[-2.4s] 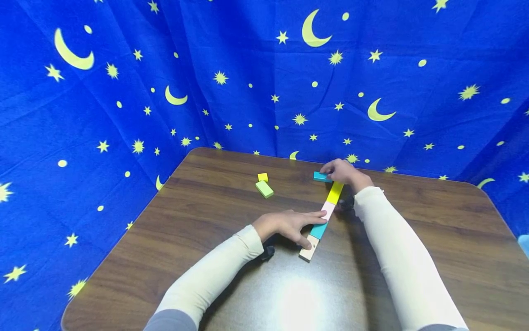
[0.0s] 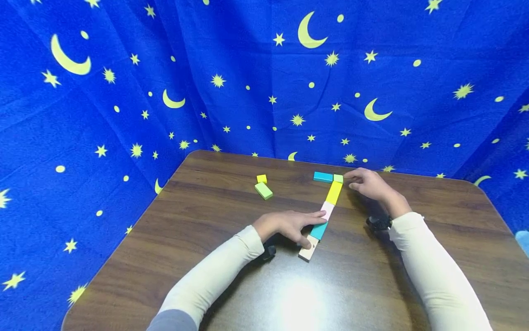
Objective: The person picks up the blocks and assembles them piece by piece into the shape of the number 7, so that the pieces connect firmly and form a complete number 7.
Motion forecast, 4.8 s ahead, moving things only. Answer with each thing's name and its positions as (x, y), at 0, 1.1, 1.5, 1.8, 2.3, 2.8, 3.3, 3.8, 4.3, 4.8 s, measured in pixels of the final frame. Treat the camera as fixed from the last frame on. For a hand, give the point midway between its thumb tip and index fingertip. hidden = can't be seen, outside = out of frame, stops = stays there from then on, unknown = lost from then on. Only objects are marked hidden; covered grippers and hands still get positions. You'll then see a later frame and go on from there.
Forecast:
light green rectangular block: (264, 190) (264, 190) (264, 190) (264, 190) (264, 190) (264, 190) (267, 193) (267, 194) (273, 195) (283, 193)
left hand: (318, 234) (276, 229) (265, 230) (270, 229) (277, 219) (265, 188) (263, 193) (262, 196) (269, 198) (280, 195)
right hand: (346, 181) (338, 181) (333, 181) stops

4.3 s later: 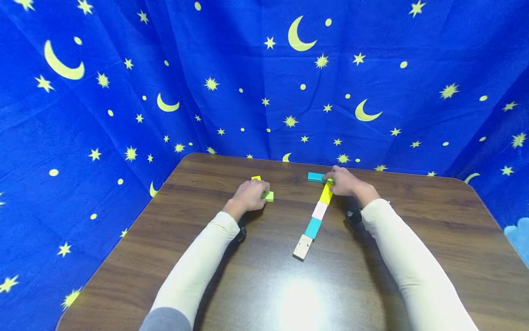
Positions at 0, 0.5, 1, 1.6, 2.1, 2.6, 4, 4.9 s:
light green rectangular block: (267, 196) (277, 193) (286, 192) (290, 185) (291, 183) (294, 180) (297, 177) (301, 176)
left hand: (264, 198) (274, 195) (284, 193) (289, 184) (288, 184) (289, 180) (290, 177) (293, 177)

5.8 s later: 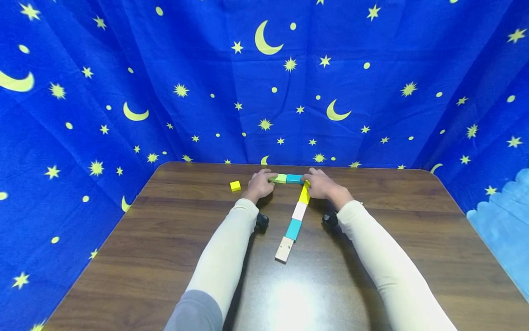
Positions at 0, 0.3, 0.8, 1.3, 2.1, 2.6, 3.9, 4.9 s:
left hand: (273, 179) (272, 175) (241, 180) (227, 190) (233, 184) (234, 186) (234, 186) (239, 184)

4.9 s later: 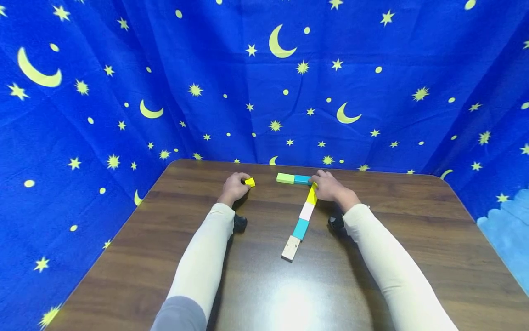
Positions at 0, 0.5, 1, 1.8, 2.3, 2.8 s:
small yellow cube: (250, 182) (262, 180) (266, 179) (271, 178) stops
left hand: (248, 183) (259, 179) (262, 178) (268, 178) stops

